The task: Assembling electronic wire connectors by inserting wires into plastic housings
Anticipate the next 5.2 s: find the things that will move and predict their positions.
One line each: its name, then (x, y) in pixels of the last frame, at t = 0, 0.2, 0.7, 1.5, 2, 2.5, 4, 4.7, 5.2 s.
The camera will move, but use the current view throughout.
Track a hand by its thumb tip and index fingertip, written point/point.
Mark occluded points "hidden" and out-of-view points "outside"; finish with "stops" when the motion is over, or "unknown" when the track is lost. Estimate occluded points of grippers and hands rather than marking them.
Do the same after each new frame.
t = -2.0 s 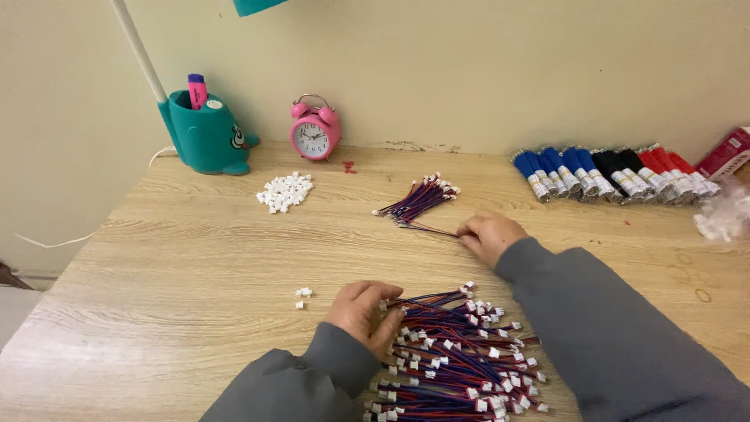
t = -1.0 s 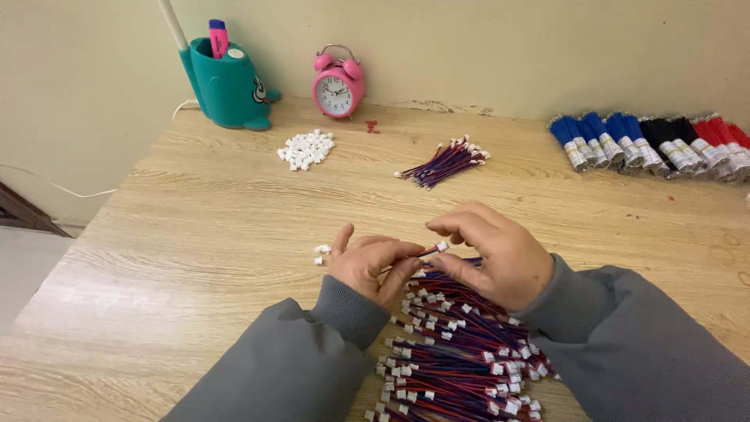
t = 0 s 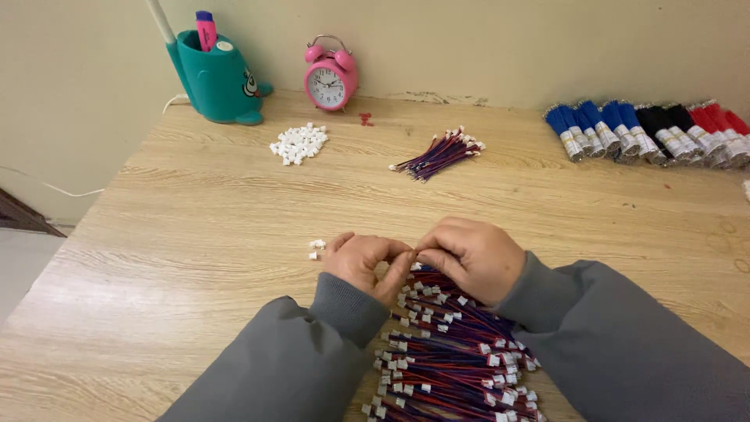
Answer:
small white connector housing: (313, 256) (313, 256) (313, 256) (313, 256) (320, 248) (326, 242) (399, 255) hidden hidden
left hand: (410, 256)/(414, 258) (405, 250)/(411, 246) (401, 247)/(406, 249) (397, 243)/(399, 243) (315, 243)/(314, 230) (326, 251)/(320, 250) (396, 252)/(394, 248) (406, 262)/(407, 253) (405, 260)/(405, 253)
right hand: (420, 250)/(418, 252) (426, 242)/(426, 247) (423, 244)/(421, 245) (423, 243)/(419, 244) (430, 239)/(425, 239) (429, 243)/(426, 242) (423, 256)/(423, 255) stops

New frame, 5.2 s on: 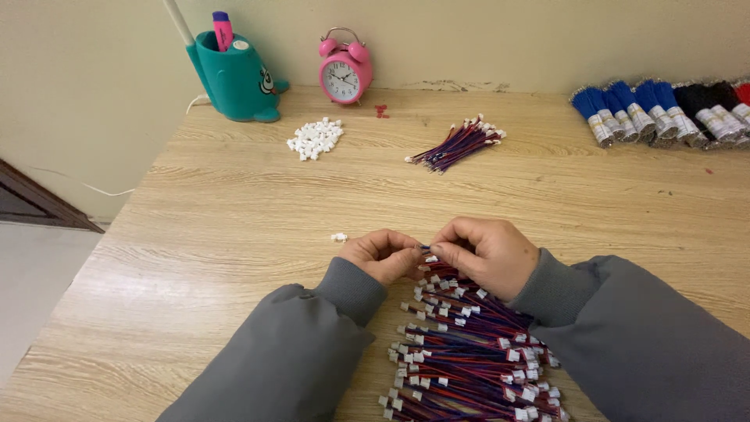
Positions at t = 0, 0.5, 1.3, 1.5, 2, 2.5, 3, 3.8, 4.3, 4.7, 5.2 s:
left hand: (422, 253)/(422, 247) (421, 254)/(422, 250) (422, 249)/(421, 245) (424, 248)/(421, 244) (424, 249)/(423, 245) (423, 250)/(421, 246) (415, 243)/(417, 235) (408, 243)/(414, 232) (411, 247)/(418, 237) stops

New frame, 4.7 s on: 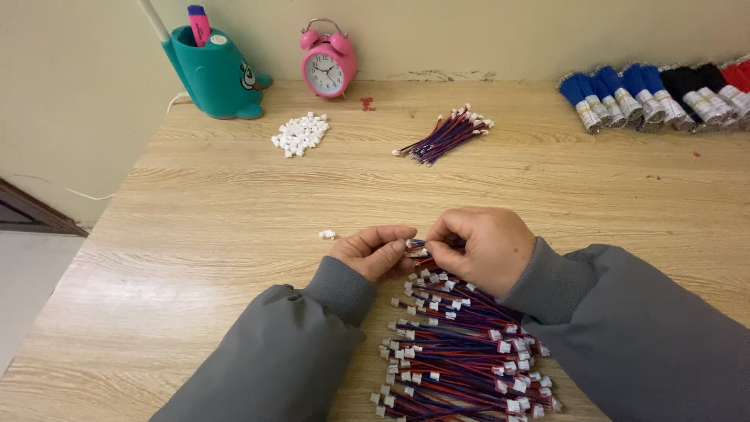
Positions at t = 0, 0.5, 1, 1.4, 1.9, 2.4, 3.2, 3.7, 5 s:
left hand: (402, 242)/(410, 233) (403, 244)/(411, 234) (407, 247)/(414, 239) (409, 245)/(415, 237) (416, 250)/(418, 240) (412, 244)/(417, 237) (412, 240)/(414, 233) (407, 235)/(408, 232) (399, 235)/(401, 228)
right hand: (432, 244)/(435, 244) (430, 245)/(436, 244) (431, 247)/(438, 248) (431, 246)/(434, 248) (431, 248)/(434, 249) (429, 246)/(429, 248) (429, 242)/(428, 244) (430, 240)/(424, 243) (421, 229)/(432, 234)

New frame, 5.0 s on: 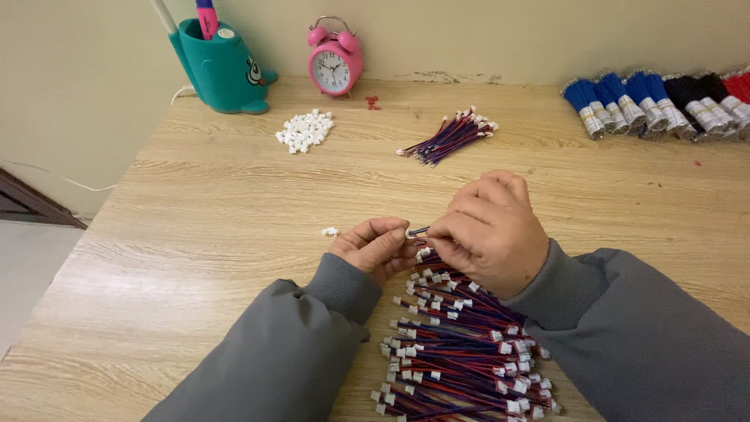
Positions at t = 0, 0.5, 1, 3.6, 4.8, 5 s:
red and blue wire lead with white plug: (421, 231) (423, 233) (422, 237) hidden (467, 243) (467, 243)
small bunch of red and blue wires: (452, 141) (452, 141) (452, 141) (457, 177) (472, 180) (472, 180)
left hand: (402, 234)/(404, 227) (404, 234)/(408, 227) (410, 237)/(412, 231) (483, 267)/(522, 267) (417, 234)/(433, 220) (419, 230)/(434, 218)
right hand: (426, 229)/(437, 234) (429, 227)/(437, 235) (426, 236)/(435, 235) (505, 187)/(506, 170) (504, 191)/(509, 171) (491, 207)/(496, 196)

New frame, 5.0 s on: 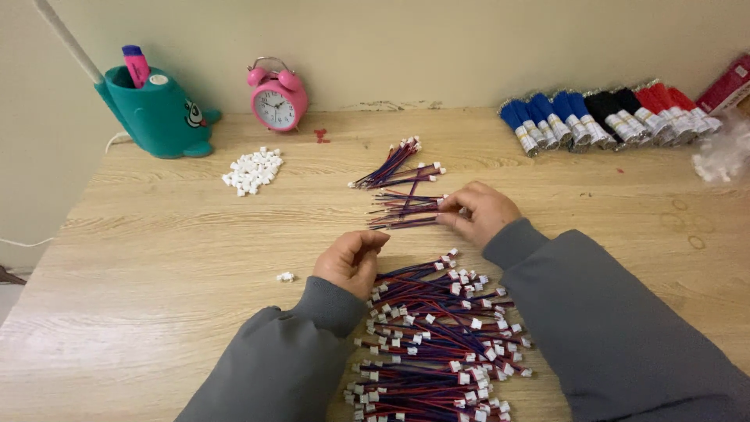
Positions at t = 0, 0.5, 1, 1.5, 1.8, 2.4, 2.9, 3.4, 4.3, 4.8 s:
red and blue wire lead with white plug: (408, 225) (414, 215) (389, 254) (413, 221) (407, 235) (414, 225) (397, 252) (394, 244) stops
left hand: (370, 251)/(384, 238) outside outside/(460, 329) (426, 310)/(419, 230) (411, 241)/(403, 216) (359, 236)/(364, 238) (393, 252)/(396, 254) (380, 243)/(389, 240) (377, 247)/(383, 246) (377, 245)/(381, 244)
right hand: (439, 219)/(443, 207) (450, 215)/(457, 213) (417, 254)/(417, 252) (439, 225)/(432, 207) (427, 234)/(424, 223) (459, 215)/(453, 197) (408, 248)/(406, 248) (412, 243)/(414, 252) (401, 241)/(396, 240) (405, 240)/(401, 240)

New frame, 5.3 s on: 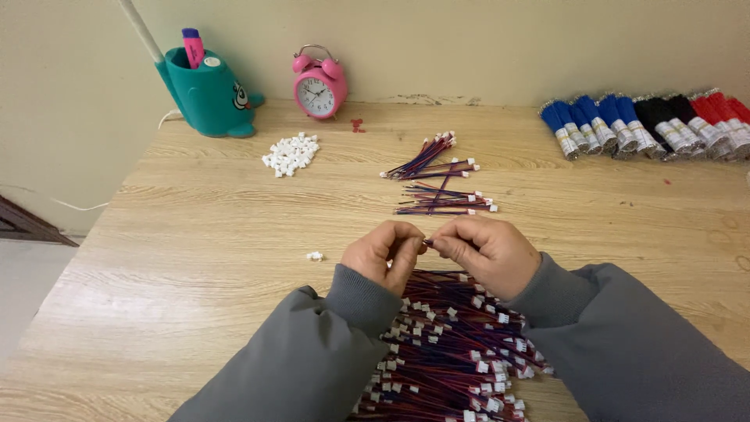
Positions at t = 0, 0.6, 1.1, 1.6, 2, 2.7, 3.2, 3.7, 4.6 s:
red and blue wire lead with white plug: (428, 243) (428, 241) (428, 242) (429, 241) (429, 240) (424, 251) (418, 255) (415, 258) (422, 256)
small white connector housing: (315, 256) (315, 256) (315, 256) (315, 256) (315, 256) (315, 256) (315, 256) (345, 255) (409, 255)
left hand: (412, 239)/(419, 239) (417, 241)/(425, 244) (419, 240)/(427, 242) (418, 238)/(426, 241) (420, 239)/(427, 241) (414, 250)/(417, 252) (392, 256)/(389, 247) (321, 255)/(321, 248) (405, 257)/(410, 248)
right hand: (437, 240)/(434, 247) (436, 246)/(435, 246) (436, 244)/(436, 248) (439, 242)/(438, 250) (441, 241)/(441, 250) (430, 249)/(429, 252) (428, 253)/(425, 257) (423, 258)/(422, 262) (429, 256)/(428, 260)

